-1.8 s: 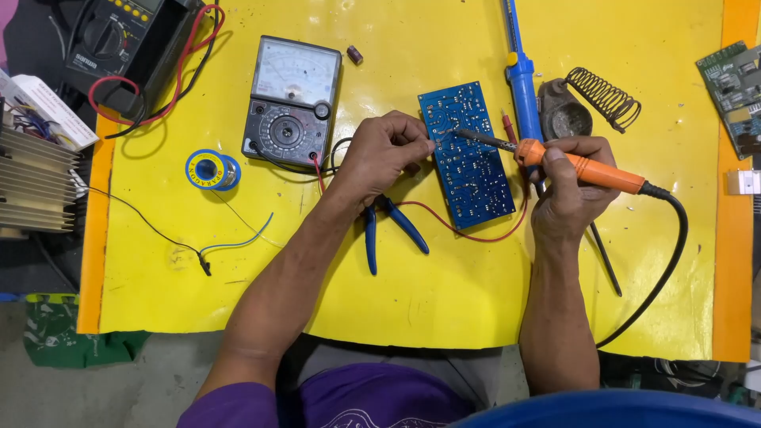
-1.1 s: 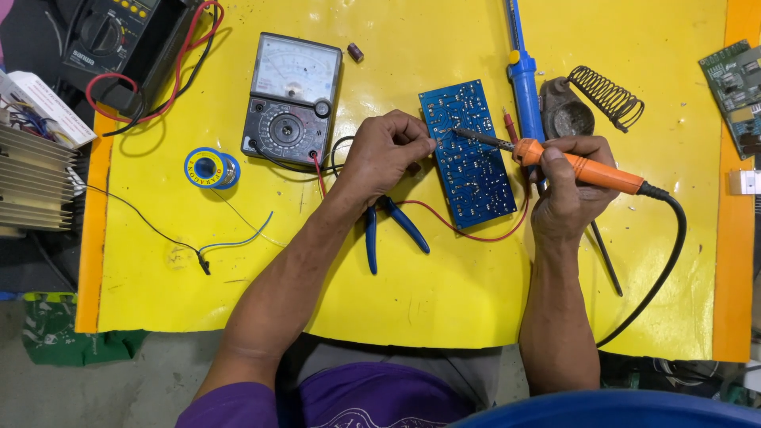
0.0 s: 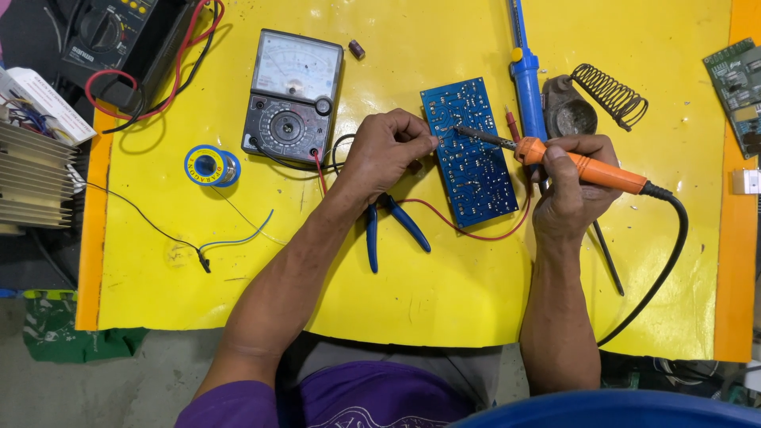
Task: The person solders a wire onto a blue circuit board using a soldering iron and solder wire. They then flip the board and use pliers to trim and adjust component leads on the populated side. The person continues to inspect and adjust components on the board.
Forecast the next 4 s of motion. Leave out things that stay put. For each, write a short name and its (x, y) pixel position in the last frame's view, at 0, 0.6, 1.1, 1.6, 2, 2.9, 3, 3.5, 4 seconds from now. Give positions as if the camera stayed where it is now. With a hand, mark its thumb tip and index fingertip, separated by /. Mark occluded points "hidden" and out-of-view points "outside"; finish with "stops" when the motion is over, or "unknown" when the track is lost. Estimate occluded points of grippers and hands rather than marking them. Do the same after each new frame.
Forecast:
orange soldering iron: (559, 160) (570, 163) (551, 162) (549, 161) (550, 161) (553, 163) (551, 161) (547, 162) (612, 179)
left hand: (438, 142)/(429, 147) (432, 139)/(425, 144) (430, 143)/(425, 144) (431, 143)/(424, 146) (431, 143)/(424, 146) (432, 142)/(425, 145) (432, 142)/(425, 145) (432, 144)/(427, 144) (423, 134)/(415, 139)
right hand: (555, 150)/(558, 155) (568, 153)/(567, 154) (542, 150)/(548, 151) (540, 149)/(546, 150) (541, 149)/(545, 150) (542, 148)/(547, 150) (542, 147)/(546, 149) (540, 149)/(544, 151) (620, 168)/(618, 174)

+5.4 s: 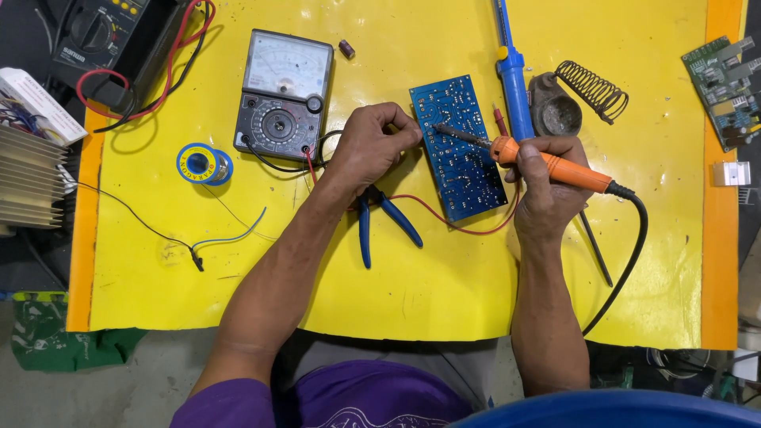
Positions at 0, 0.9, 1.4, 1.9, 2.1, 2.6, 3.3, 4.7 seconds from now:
orange soldering iron: (531, 159) (572, 171) (678, 206) (635, 138) (632, 144) stops
blue circuit board: (458, 149) (458, 149) (458, 149) (458, 149) (456, 150) (461, 145) (458, 152) (430, 105)
left hand: (415, 135)/(414, 137) (414, 132)/(409, 139) (412, 125)/(405, 138) (426, 142)/(418, 144) (419, 148)/(421, 140) (431, 132)/(436, 117) (436, 122)/(438, 122) (433, 114)/(424, 80)
right hand: (524, 145)/(526, 145) (575, 159)/(575, 166) (697, 200)/(694, 201) (646, 130)/(627, 140) (577, 130)/(546, 179) (444, 175)/(485, 108) (474, 167)/(444, 136) (476, 149)/(454, 122)

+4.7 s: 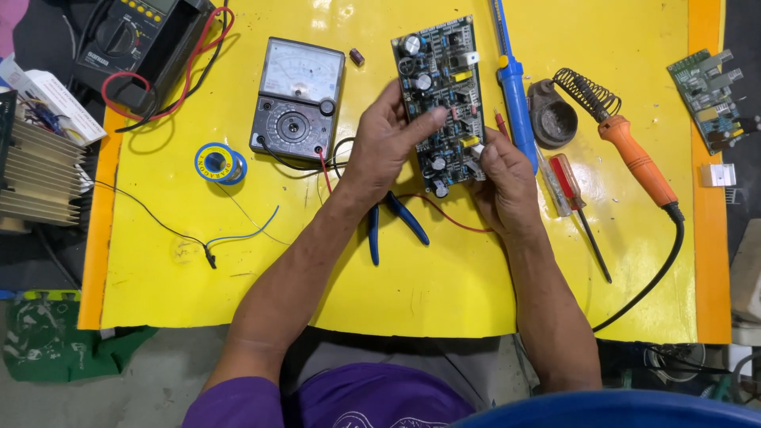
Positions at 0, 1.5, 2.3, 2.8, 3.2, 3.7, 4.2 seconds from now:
blue circuit board: (440, 107) (420, 127) (438, 103) (441, 106) (452, 118) (438, 141) (439, 141)
small dark capacitor: hidden hidden hidden (489, 89) (483, 96) (478, 100) (473, 97)
left hand: (444, 114)/(435, 84) (428, 108)/(425, 110) (432, 104)/(434, 72) (435, 103)/(435, 62) (451, 124)/(441, 68) stops
right hand: (484, 148)/(462, 123) (486, 93)/(481, 85) (486, 91)/(489, 77) (499, 90)/(500, 77) (492, 101)/(497, 81) (484, 106)/(488, 91) (477, 101)/(483, 89)

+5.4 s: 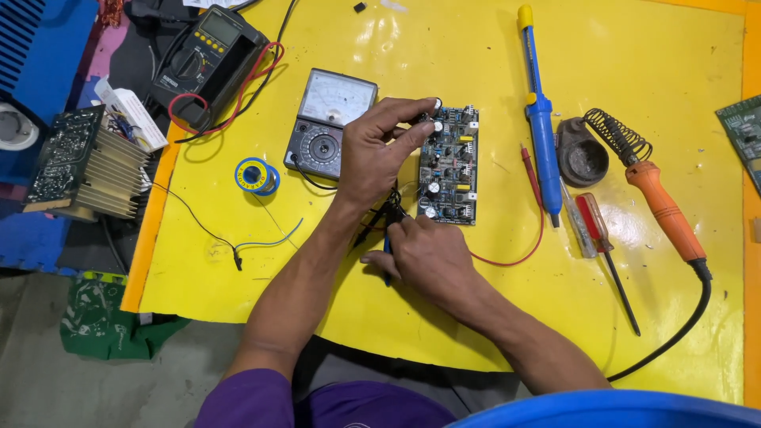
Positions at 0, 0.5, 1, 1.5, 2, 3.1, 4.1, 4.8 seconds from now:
blue-handled cutting pliers: (392, 235) (444, 226) (483, 179) (474, 172) (469, 177) (471, 178) (472, 197) (474, 195)
small dark capacitor: (426, 117) (420, 113) (440, 131) (449, 145) hidden hidden hidden hidden
left hand: (431, 123)/(431, 98) (429, 123)/(423, 103) (444, 139)/(445, 119) (457, 150)/(462, 134) (460, 155)/(470, 143) (460, 159)/(470, 147) (458, 158)/(470, 147) (459, 155)/(466, 138)
right hand: (366, 250)/(401, 240) (448, 239)/(464, 236) (474, 176)/(492, 157) (465, 168)/(469, 148) (460, 177)/(463, 180) (459, 176)/(464, 189) (458, 179)/(454, 200) (457, 176)/(454, 199)

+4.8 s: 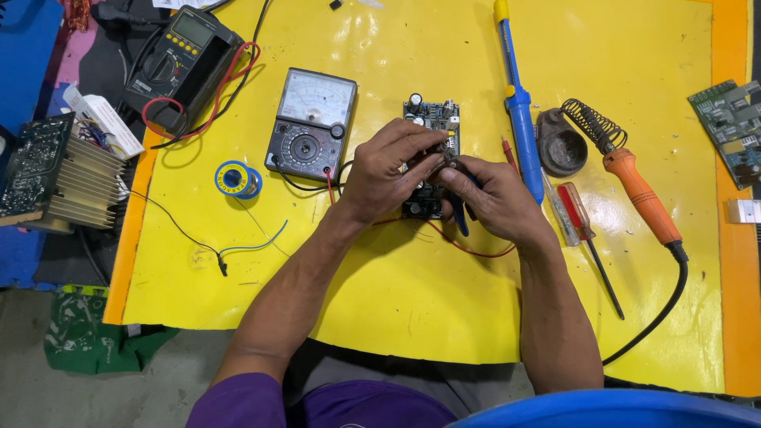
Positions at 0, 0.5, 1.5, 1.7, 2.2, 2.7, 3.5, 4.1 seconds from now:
left hand: (441, 151)/(446, 133) (441, 156)/(452, 136) (443, 158)/(458, 145) (443, 160)/(458, 147) (441, 155)/(450, 134) (442, 158)/(454, 140) stops

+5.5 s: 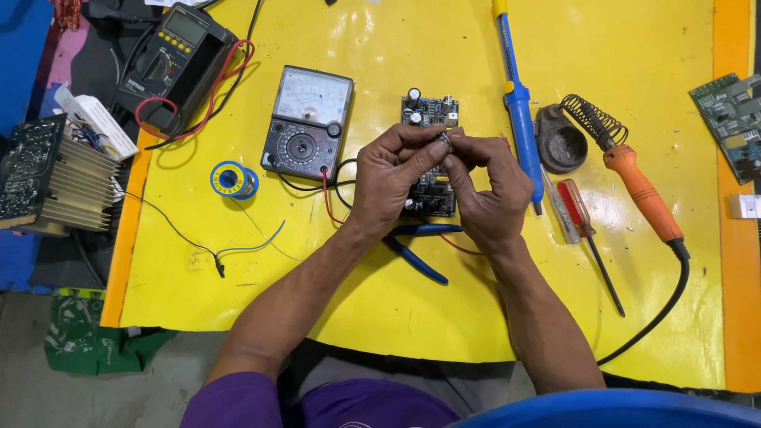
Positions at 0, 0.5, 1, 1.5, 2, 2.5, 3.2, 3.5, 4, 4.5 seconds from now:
blue-handled cutting pliers: (413, 244) (413, 244) (413, 244) (413, 244) (398, 249) (474, 166) (457, 160) (453, 155) stops
small dark capacitor: (445, 139) (448, 138) (447, 143) (429, 126) (399, 111) (420, 124) (428, 134) stops
left hand: (445, 144)/(445, 129) (435, 137)/(438, 130) (435, 136)/(437, 131) (429, 130)/(432, 111) (408, 119)/(404, 97) (427, 131)/(423, 109) (432, 136)/(432, 114) stops
right hand: (449, 152)/(456, 138) (453, 145)/(458, 133) (455, 149)/(455, 136) (442, 152)/(454, 132) (405, 259)/(414, 250) (474, 154)/(471, 153) (451, 156)/(449, 117) (451, 158)/(446, 116) (450, 161)/(444, 121) (450, 162)/(444, 124)

